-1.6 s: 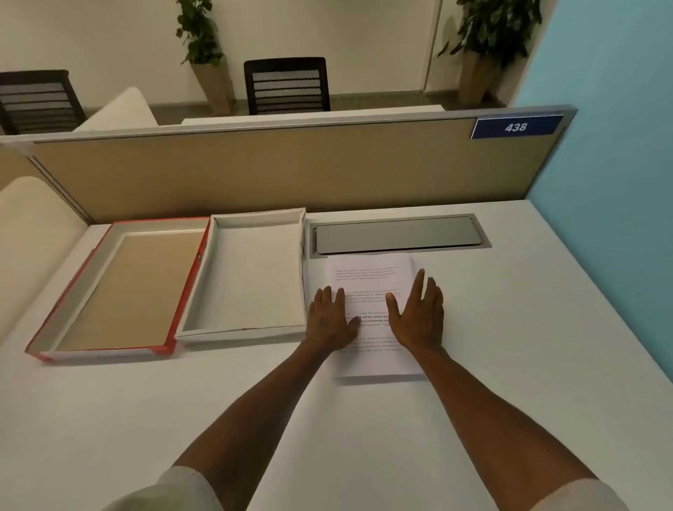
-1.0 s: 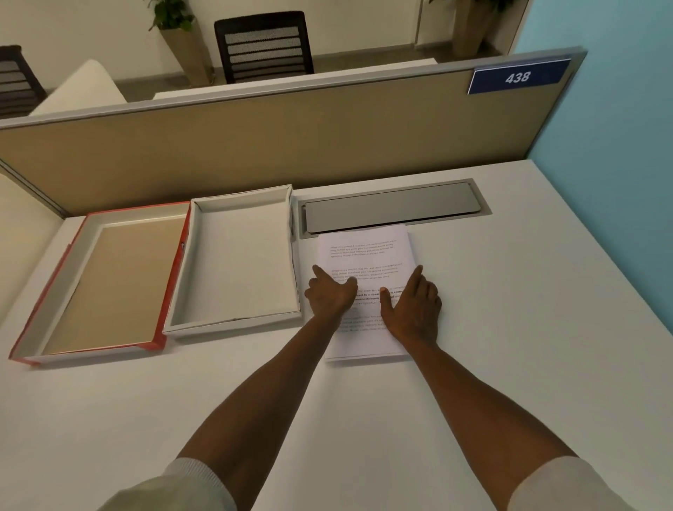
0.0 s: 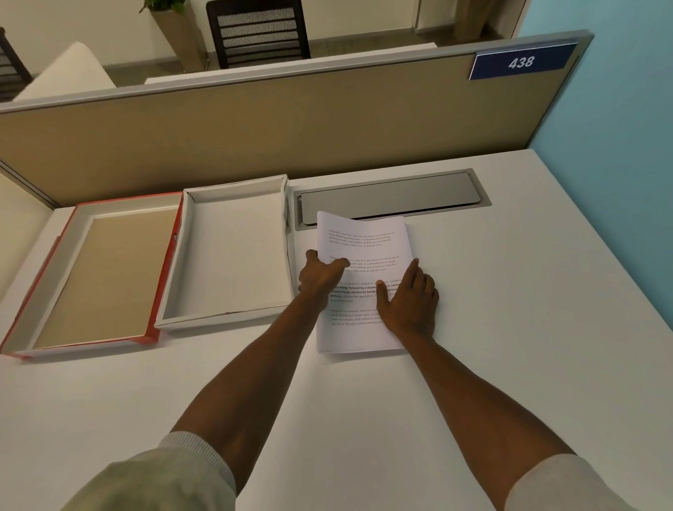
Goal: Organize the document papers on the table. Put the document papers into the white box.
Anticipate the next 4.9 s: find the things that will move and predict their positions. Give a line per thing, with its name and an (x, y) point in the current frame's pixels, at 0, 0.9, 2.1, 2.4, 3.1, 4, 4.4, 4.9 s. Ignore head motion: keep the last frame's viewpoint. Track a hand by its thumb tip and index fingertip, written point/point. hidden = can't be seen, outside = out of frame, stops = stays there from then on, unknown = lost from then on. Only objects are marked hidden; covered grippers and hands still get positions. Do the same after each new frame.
stack of printed papers: (364, 282) (363, 281) (366, 256) (373, 257) (366, 266) (366, 279) (294, 253) (222, 221)
left hand: (349, 261)/(325, 255) (345, 250)/(333, 255) (333, 262)/(311, 233) (333, 260)/(314, 231) (330, 264)/(312, 243) (321, 297)/(311, 269) (247, 250)/(241, 235) (199, 231)/(199, 212)
right hand: (380, 283)/(416, 264) (380, 283)/(415, 263) (407, 245)/(413, 229) (412, 247)/(421, 231) (400, 265)/(414, 244) (395, 289)/(411, 270) (329, 246)/(344, 234) (249, 209)/(260, 209)

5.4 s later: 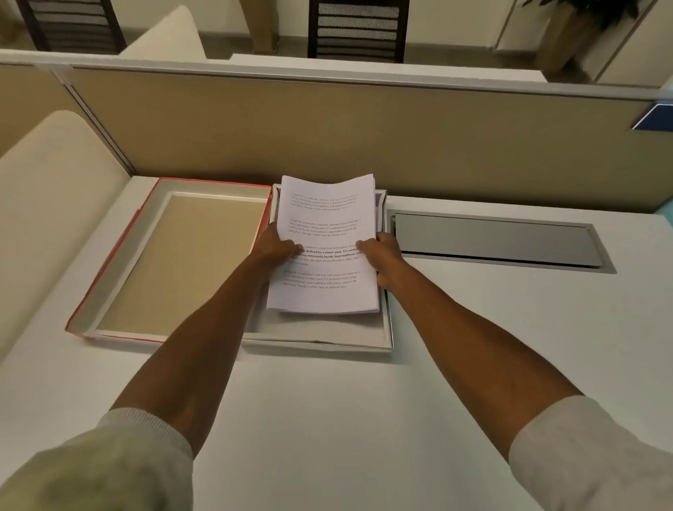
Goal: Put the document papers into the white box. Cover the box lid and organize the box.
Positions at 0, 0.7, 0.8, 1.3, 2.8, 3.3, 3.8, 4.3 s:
stack of printed papers: (326, 244) (318, 258) (320, 261) (323, 263) (294, 272) stops
red-edged box lid: (179, 259) (179, 259) (179, 259) (179, 259) (179, 259) (190, 262) (161, 254) (145, 249)
left hand: (303, 249)/(297, 230) (300, 259)/(286, 241) (301, 260)/(283, 240) (306, 265)/(288, 228) (161, 270)/(119, 253) (105, 296)/(91, 281) (52, 269)/(56, 254) (72, 240)/(67, 219)
right hand: (357, 244)/(358, 240) (353, 254)/(358, 251) (355, 256)/(359, 253) (353, 267)/(367, 256) (210, 324)/(223, 281) (213, 328)/(230, 292) (207, 317)/(227, 282) (123, 180)/(144, 202)

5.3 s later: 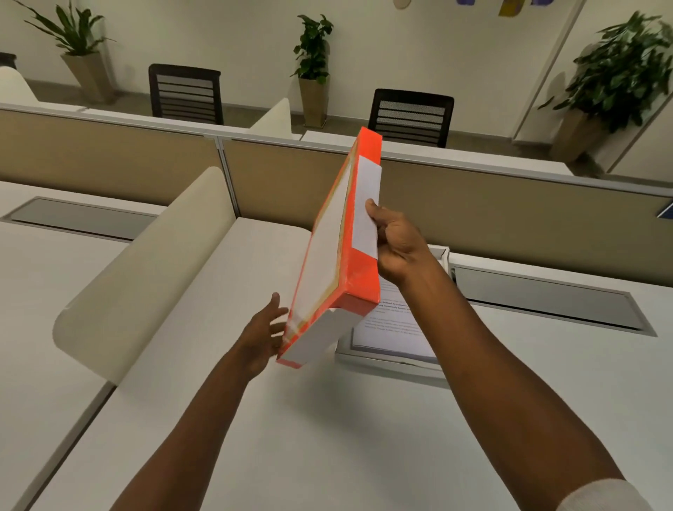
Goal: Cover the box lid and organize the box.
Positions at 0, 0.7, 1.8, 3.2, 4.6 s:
red-edged box lid: (334, 251) (389, 283) (411, 313) (403, 298) (402, 297)
left hand: (280, 295)/(296, 312) (329, 309)/(327, 297) (357, 333)/(343, 314) (362, 307)/(346, 295) (384, 318)/(367, 292)
right hand: (365, 205)/(353, 208) (446, 293)/(451, 283) (459, 349)/(480, 328) (447, 322)/(463, 305) (413, 323)/(430, 305)

